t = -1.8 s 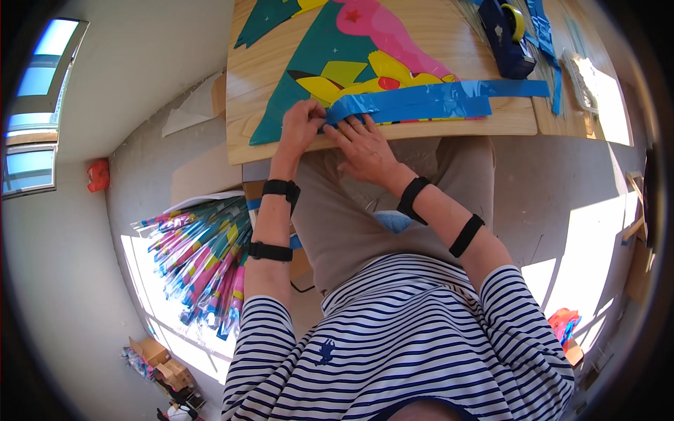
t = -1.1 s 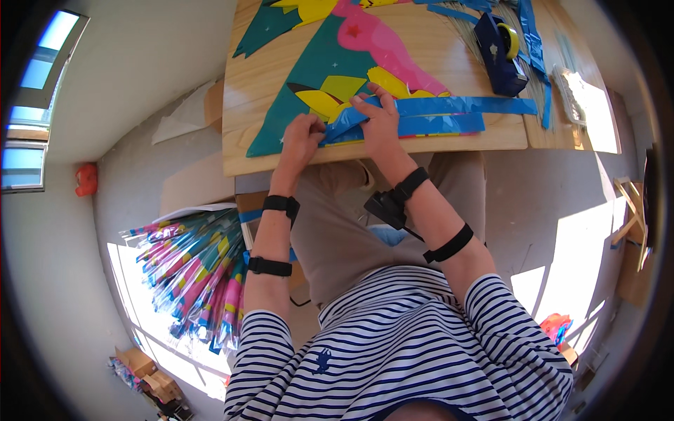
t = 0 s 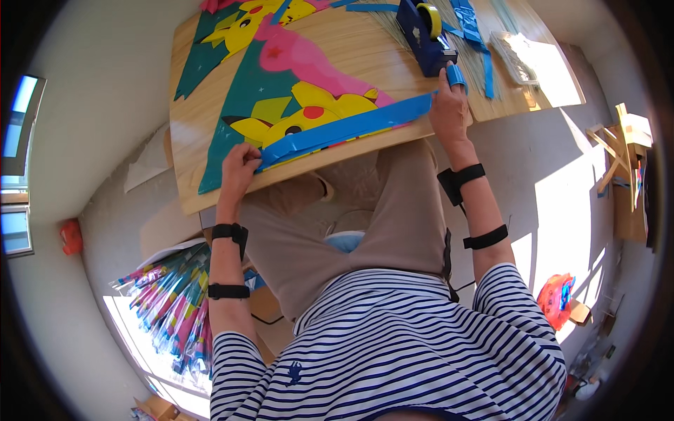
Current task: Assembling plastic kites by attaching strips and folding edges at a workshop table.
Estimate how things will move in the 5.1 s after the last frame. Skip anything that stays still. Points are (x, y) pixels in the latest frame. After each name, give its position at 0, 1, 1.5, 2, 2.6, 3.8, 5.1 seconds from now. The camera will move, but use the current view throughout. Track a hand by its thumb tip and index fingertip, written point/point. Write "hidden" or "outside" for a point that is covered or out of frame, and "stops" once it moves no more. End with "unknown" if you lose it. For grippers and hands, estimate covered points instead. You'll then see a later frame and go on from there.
teal and pink cartoon plastic kite: (293, 99) (277, 103) stops
long blue plastic strip: (350, 127) (345, 130) (343, 131) (329, 132) (333, 133) (324, 137) (334, 133)
left hand: (258, 163)/(255, 156) (262, 160)/(260, 155) (266, 153)/(258, 155) (272, 154)/(258, 159) (270, 155)/(258, 159) (271, 155)/(258, 159) (275, 168)/(274, 160)
right hand: (435, 90)/(443, 68) (323, 145)/(324, 136) (324, 148)/(324, 137) (337, 144)/(339, 138) (380, 110)/(375, 99) (384, 104)/(382, 103) (376, 134)/(376, 124)

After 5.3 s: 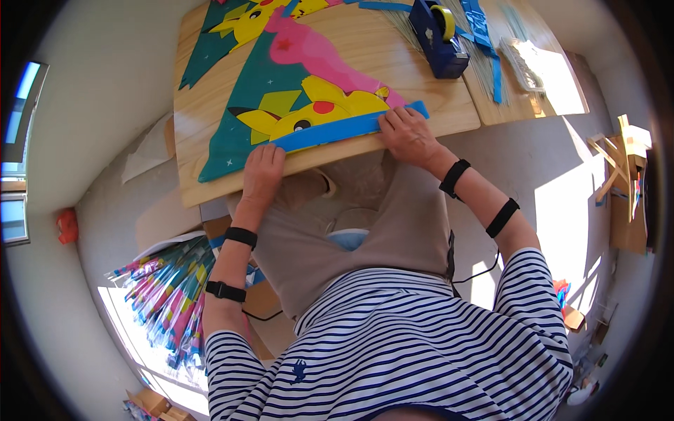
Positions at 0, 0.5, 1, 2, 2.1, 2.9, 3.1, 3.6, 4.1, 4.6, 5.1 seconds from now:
left hand: (278, 160)/(279, 154) (276, 158)/(276, 152) (271, 139)/(268, 136) (268, 137)/(267, 135) (269, 137)/(267, 136) (271, 131)/(279, 124) (271, 130)/(278, 126) (272, 132)/(279, 130) (283, 142)/(286, 133) (283, 149)/(287, 136) (286, 149)/(287, 133)
right hand: (383, 134)/(386, 125) (390, 120)/(386, 118) (386, 103)/(387, 101) (380, 102)/(382, 98) (381, 102)/(382, 99) (382, 102)/(379, 99) (382, 103)/(380, 99) (381, 102)/(379, 101) (378, 103)/(379, 102) (419, 96)/(430, 96) (398, 96)/(405, 91)

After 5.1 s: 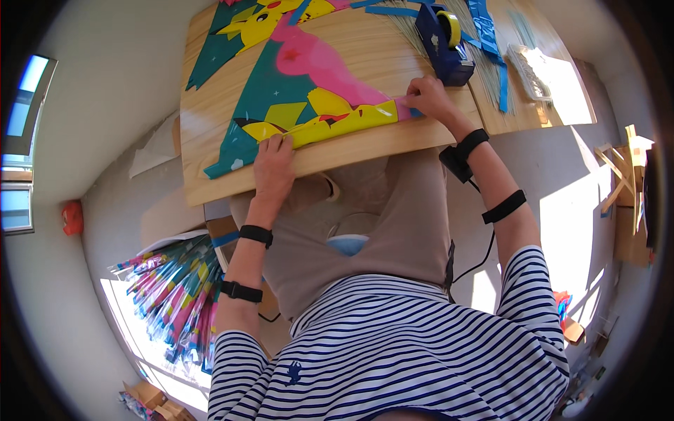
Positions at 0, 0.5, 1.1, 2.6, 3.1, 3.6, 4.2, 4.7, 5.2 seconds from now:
teal and pink cartoon plastic kite: (297, 100) (296, 100) (288, 106) (302, 101) (311, 94) (304, 97) (297, 100) stops
thin pale kite rod: hidden hidden hidden hidden hidden hidden (508, 85) (503, 100) (512, 147)
left hand: (288, 154)/(290, 138) (289, 159)/(290, 137) (289, 172)/(288, 146) (296, 182)/(299, 139) unknown
right hand: (403, 102)/(410, 98) (389, 106)/(393, 90) (320, 178)/(312, 139) (373, 151)/(385, 108) (389, 135)/(397, 100) (499, 93)/(502, 94) (513, 102)/(512, 103) (511, 132)/(512, 147) (509, 178)/(505, 185)

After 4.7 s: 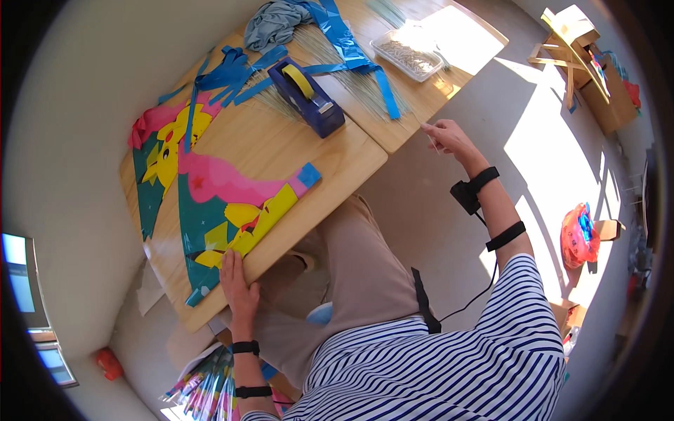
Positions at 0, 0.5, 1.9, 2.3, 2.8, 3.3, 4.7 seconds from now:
thin pale kite rod: (400, 101) (433, 139) (238, 238) (244, 239) stops
left hand: (252, 285)/(237, 254) (254, 282)/(240, 251) (257, 271)/(243, 246) stops
right hand: (424, 126)/(434, 138) (445, 171)/(446, 179) (275, 202)/(269, 203) (280, 201)/(274, 205) (273, 209)/(266, 212) (273, 208)/(268, 210) (279, 239)/(268, 209)

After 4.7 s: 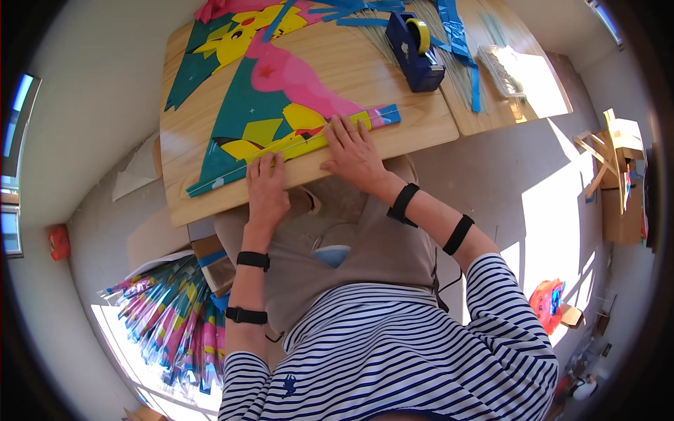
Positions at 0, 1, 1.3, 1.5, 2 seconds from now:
left hand: (280, 189)/(281, 155) (211, 200)/(198, 188) (282, 157)/(279, 147) (285, 156)/(283, 150) (294, 172)/(283, 152)

